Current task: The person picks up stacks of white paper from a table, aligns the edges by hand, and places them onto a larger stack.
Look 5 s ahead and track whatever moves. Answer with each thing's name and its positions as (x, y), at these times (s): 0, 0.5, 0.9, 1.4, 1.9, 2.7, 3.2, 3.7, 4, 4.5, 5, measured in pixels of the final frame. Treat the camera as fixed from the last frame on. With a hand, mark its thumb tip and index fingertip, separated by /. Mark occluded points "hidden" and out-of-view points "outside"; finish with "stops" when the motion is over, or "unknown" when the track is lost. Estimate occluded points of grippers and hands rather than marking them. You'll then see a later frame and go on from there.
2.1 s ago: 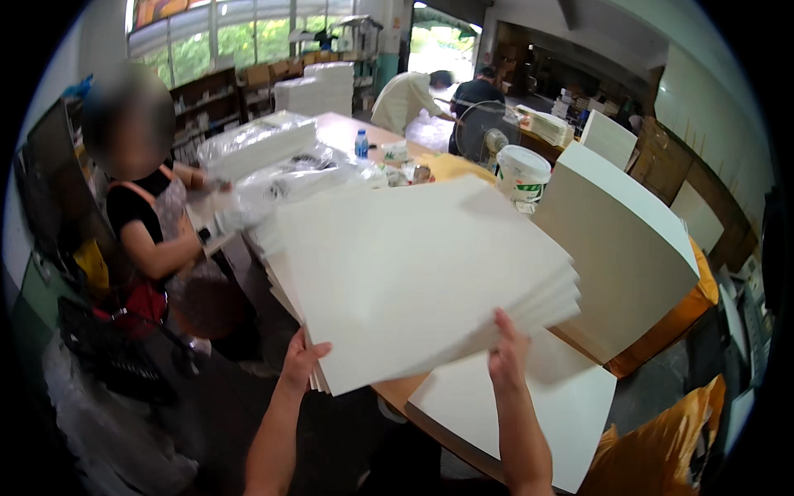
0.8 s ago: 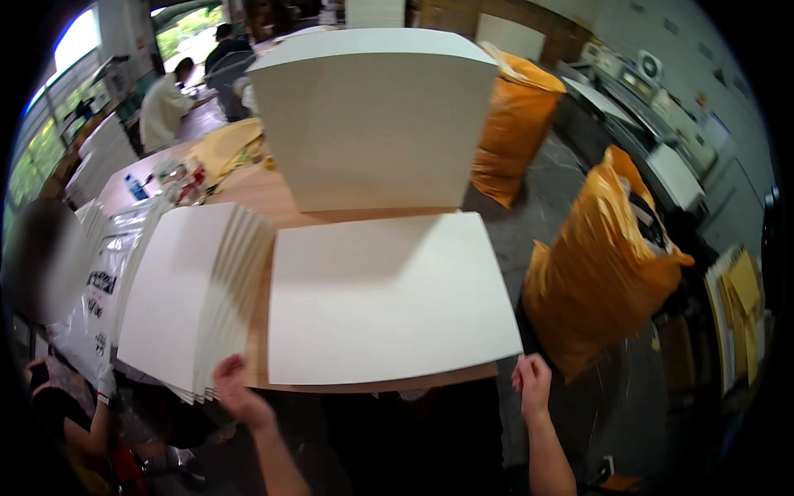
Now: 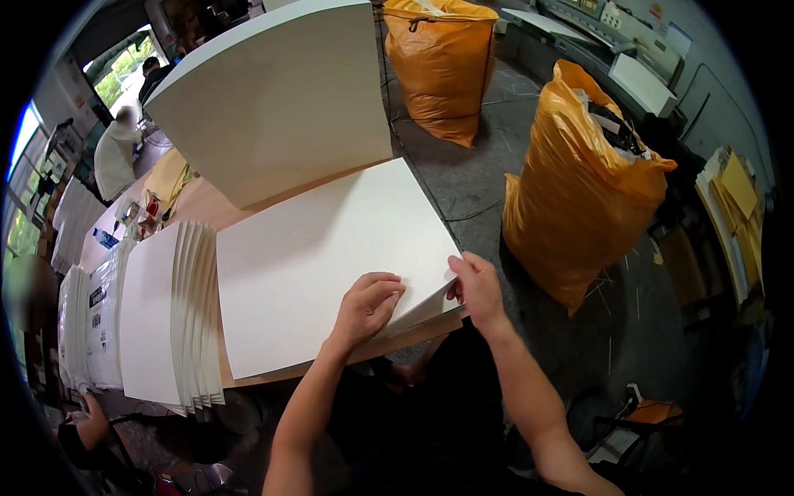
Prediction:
left hand: (394, 298)/(402, 289) (412, 322)/(408, 288) (393, 300)/(396, 271) (408, 319)/(405, 286) (409, 314)/(409, 289) (406, 315)/(404, 283) (409, 317)/(420, 281) (406, 300)/(418, 274) (409, 302)/(415, 285) (415, 316)/(416, 286) (409, 306)/(414, 289)
right hand: (442, 262)/(454, 283) (446, 249)/(453, 273) (441, 255)/(452, 279) (442, 251)/(452, 276) (440, 251)/(451, 276) (458, 265)/(463, 285) (426, 327)/(420, 307) (462, 293)/(480, 299) (441, 264)/(452, 284) (445, 258)/(449, 280) (444, 258)/(449, 281)

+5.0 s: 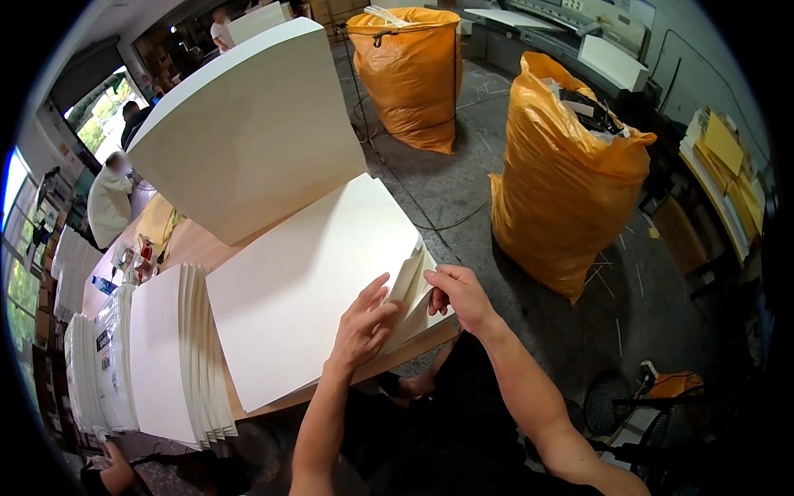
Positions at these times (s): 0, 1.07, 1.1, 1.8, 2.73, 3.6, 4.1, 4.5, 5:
left hand: (400, 323)/(403, 306) (405, 328)/(405, 304) (404, 327)/(405, 304) (404, 326)/(404, 302) (401, 329)/(403, 303) (402, 312)/(417, 281) (407, 320)/(416, 295) stops
right hand: (427, 272)/(436, 294) (429, 273)/(437, 294) (429, 274)/(438, 295) (445, 300)/(452, 298) (425, 333)/(416, 316) (440, 296)/(457, 301) (438, 275)/(443, 297) (438, 275)/(443, 298) (441, 282)/(445, 303)

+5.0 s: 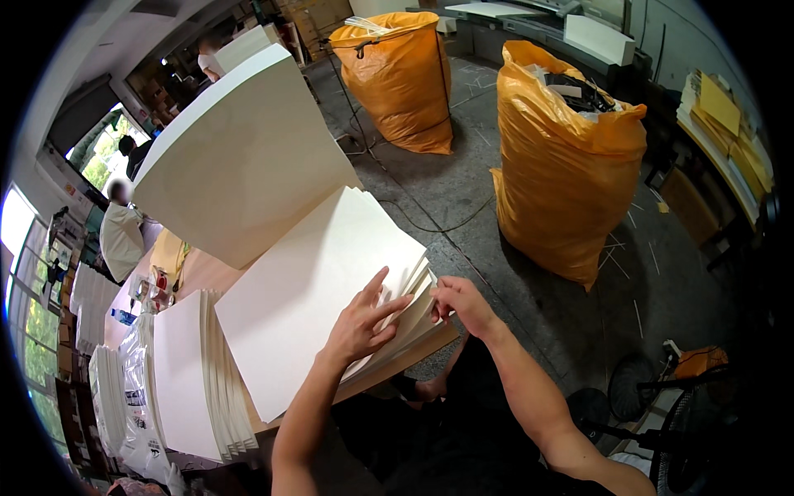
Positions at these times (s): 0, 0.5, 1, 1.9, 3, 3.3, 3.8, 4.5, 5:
left hand: (393, 326)/(411, 297) (405, 333)/(408, 306) (409, 337)/(408, 306) (393, 327)/(413, 302) (403, 330)/(413, 309) (406, 334)/(412, 308) (407, 365)/(417, 345) (379, 374)/(375, 366) (395, 347)/(398, 326)
right hand: (432, 286)/(439, 307) (433, 282)/(438, 301) (431, 282)/(437, 302) (433, 286)/(441, 309) (430, 279)/(439, 301) (448, 283)/(454, 302) (414, 306)/(400, 302) (419, 308)/(410, 297) (459, 301)/(445, 292)

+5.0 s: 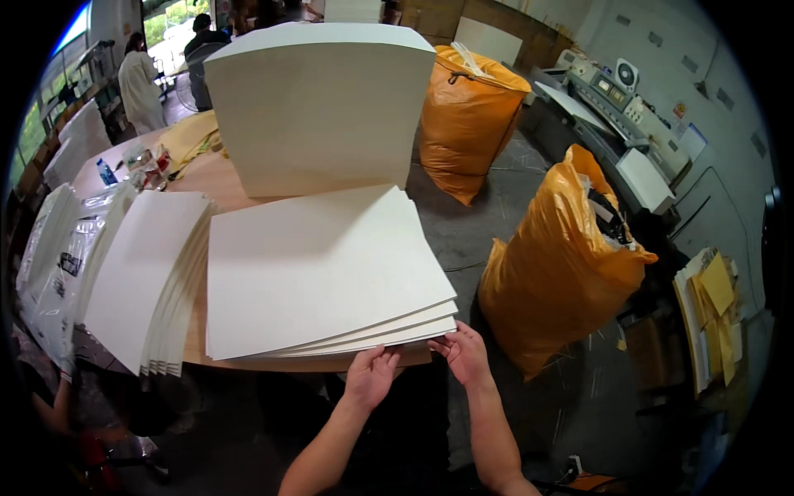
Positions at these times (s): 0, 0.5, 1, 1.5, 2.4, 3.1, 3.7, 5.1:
fanned stack of white paper: (329, 270) (327, 271) (321, 271) (326, 273) (325, 267) (298, 267) (118, 254) (129, 272)
left hand: (376, 345)/(385, 329) (386, 352)/(388, 336) (388, 345)/(393, 334) (375, 340)/(387, 333) (178, 342)/(207, 323) (226, 325)/(229, 302) (114, 364)/(115, 349) (124, 346)/(130, 335)
right hand: (448, 333)/(438, 319) (451, 330)/(457, 326) (454, 325)/(450, 331) (454, 328)/(449, 334) (397, 309)/(396, 303) (418, 300)/(417, 291) (183, 204)/(189, 193) (337, 418)/(337, 420)

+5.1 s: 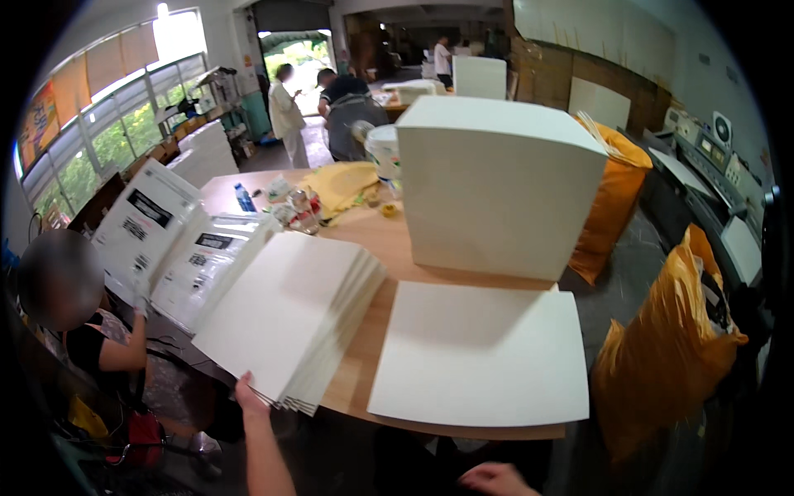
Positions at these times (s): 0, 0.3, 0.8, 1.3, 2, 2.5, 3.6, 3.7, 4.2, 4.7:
left hand: (250, 368)/(258, 360) (232, 374)/(239, 364) (315, 396)/(317, 388) (362, 384)/(366, 374) (365, 395)/(363, 379) (358, 396)/(355, 377) (526, 403)/(534, 399) (523, 398)/(533, 393) (532, 411)/(539, 392) (525, 403)/(537, 380)
right hand: (476, 478)/(473, 479) (562, 471)/(557, 474) (546, 470)/(543, 475) (533, 464)/(534, 466) (581, 406)/(577, 391) (580, 398)/(575, 385) (571, 410)/(575, 420) (570, 407)/(578, 419) (576, 378)/(573, 394) (574, 377)/(572, 396)

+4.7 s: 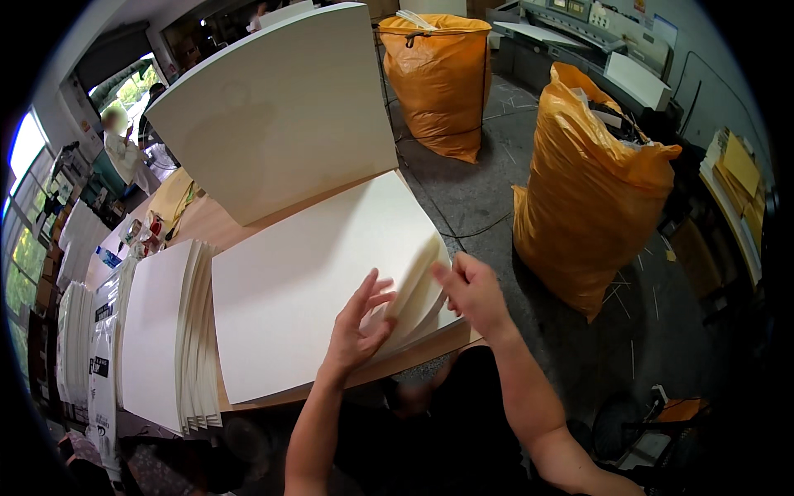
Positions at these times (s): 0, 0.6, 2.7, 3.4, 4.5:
left hand: (395, 321)/(392, 288) (399, 315)/(398, 289) (411, 324)/(411, 288) (406, 317)/(411, 302) (418, 334)/(410, 303)
right hand: (434, 265)/(449, 289) (436, 265)/(450, 288) (440, 326)/(440, 314) (439, 274)/(454, 291) (437, 261)/(452, 284)

